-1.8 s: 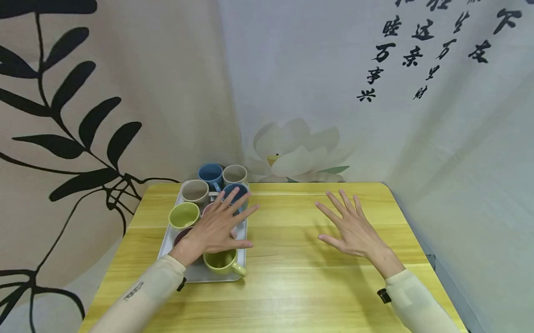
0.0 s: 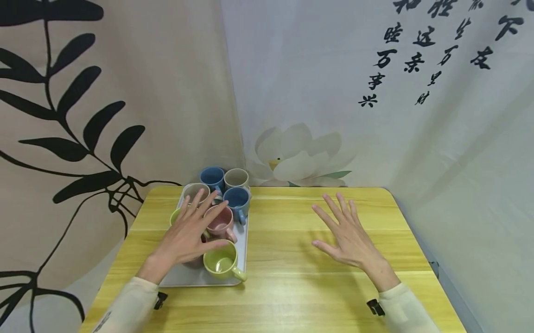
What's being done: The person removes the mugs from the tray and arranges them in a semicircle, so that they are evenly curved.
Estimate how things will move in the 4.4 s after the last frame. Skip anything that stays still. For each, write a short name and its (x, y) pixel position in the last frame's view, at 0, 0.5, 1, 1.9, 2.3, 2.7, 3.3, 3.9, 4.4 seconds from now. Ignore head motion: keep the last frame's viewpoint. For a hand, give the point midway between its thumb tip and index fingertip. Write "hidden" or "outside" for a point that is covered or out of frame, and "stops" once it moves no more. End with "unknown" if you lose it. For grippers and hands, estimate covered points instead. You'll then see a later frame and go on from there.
left hand: (222, 222) (190, 217) (159, 227) (161, 249) stops
right hand: (307, 224) (295, 228) (281, 237) (259, 253) (252, 258) (243, 265) (235, 274) (233, 278) (235, 281)

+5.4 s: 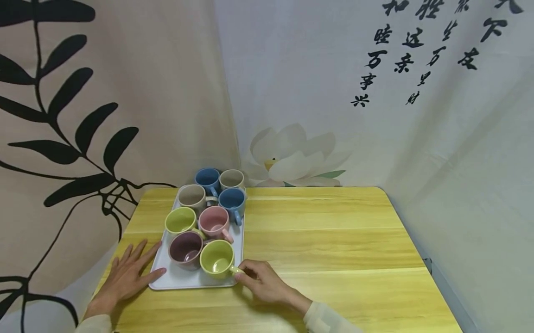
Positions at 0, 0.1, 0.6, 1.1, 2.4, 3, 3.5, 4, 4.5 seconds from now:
yellow-green mug: (218, 260) (219, 260) (231, 259) (258, 247) (343, 219) (370, 222) (391, 223) (405, 228) (409, 234)
right hand: (232, 277) (233, 276) (245, 275) (269, 263) (344, 238) (367, 239) (386, 240) (397, 243) (400, 250)

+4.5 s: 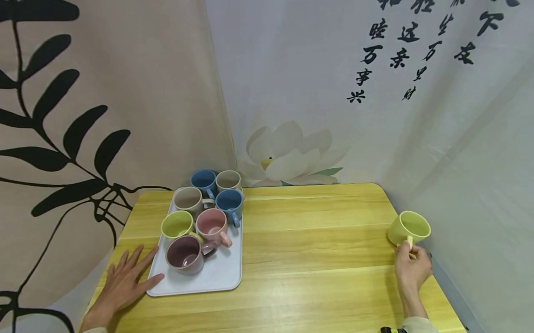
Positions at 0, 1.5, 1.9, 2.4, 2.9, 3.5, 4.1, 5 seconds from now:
right hand: (400, 245) (398, 242) (405, 237) (379, 222) (319, 220) (269, 224) (241, 223) (230, 222)

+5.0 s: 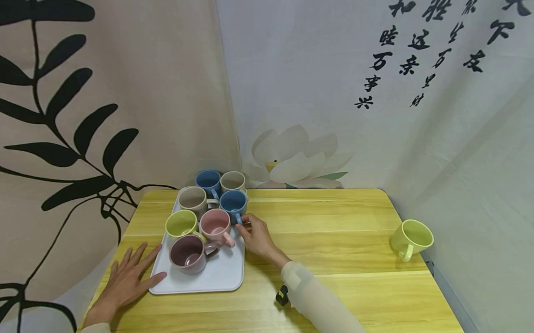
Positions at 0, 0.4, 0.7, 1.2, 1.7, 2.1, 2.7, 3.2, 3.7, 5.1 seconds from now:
blue mug: (234, 206) (233, 206) (234, 206) (234, 206) (241, 207) (251, 206) (283, 207) (310, 205) (336, 207) (382, 212)
right hand: (233, 223) (233, 224) (235, 223) (239, 223) (245, 225) (254, 225) (283, 227) (307, 225) (328, 226) (369, 225)

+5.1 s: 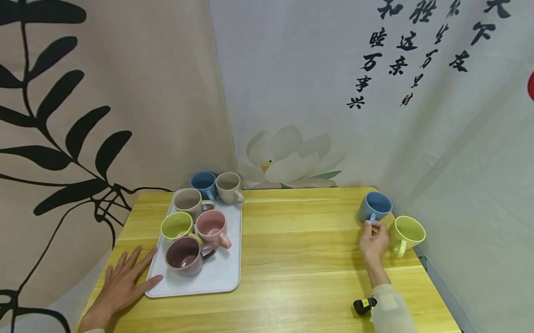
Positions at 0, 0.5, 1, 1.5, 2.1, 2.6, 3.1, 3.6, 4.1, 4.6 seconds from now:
right hand: (363, 222) (368, 222) (368, 223) (370, 224) (370, 225) (369, 223) (366, 223) (361, 224) (325, 221) (279, 228)

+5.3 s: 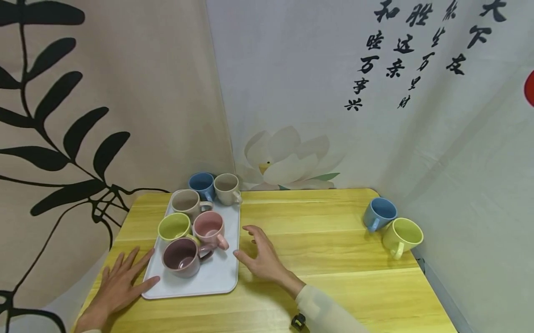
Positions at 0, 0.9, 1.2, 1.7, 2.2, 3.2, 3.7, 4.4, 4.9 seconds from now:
pink mug: (209, 228) (209, 228) (209, 228) (209, 228) (212, 227) (239, 210) (272, 203) (303, 199) (322, 195)
right hand: (234, 238) (217, 244) (217, 245) (217, 245) (220, 245) (244, 229) (274, 222) (302, 217) (319, 211)

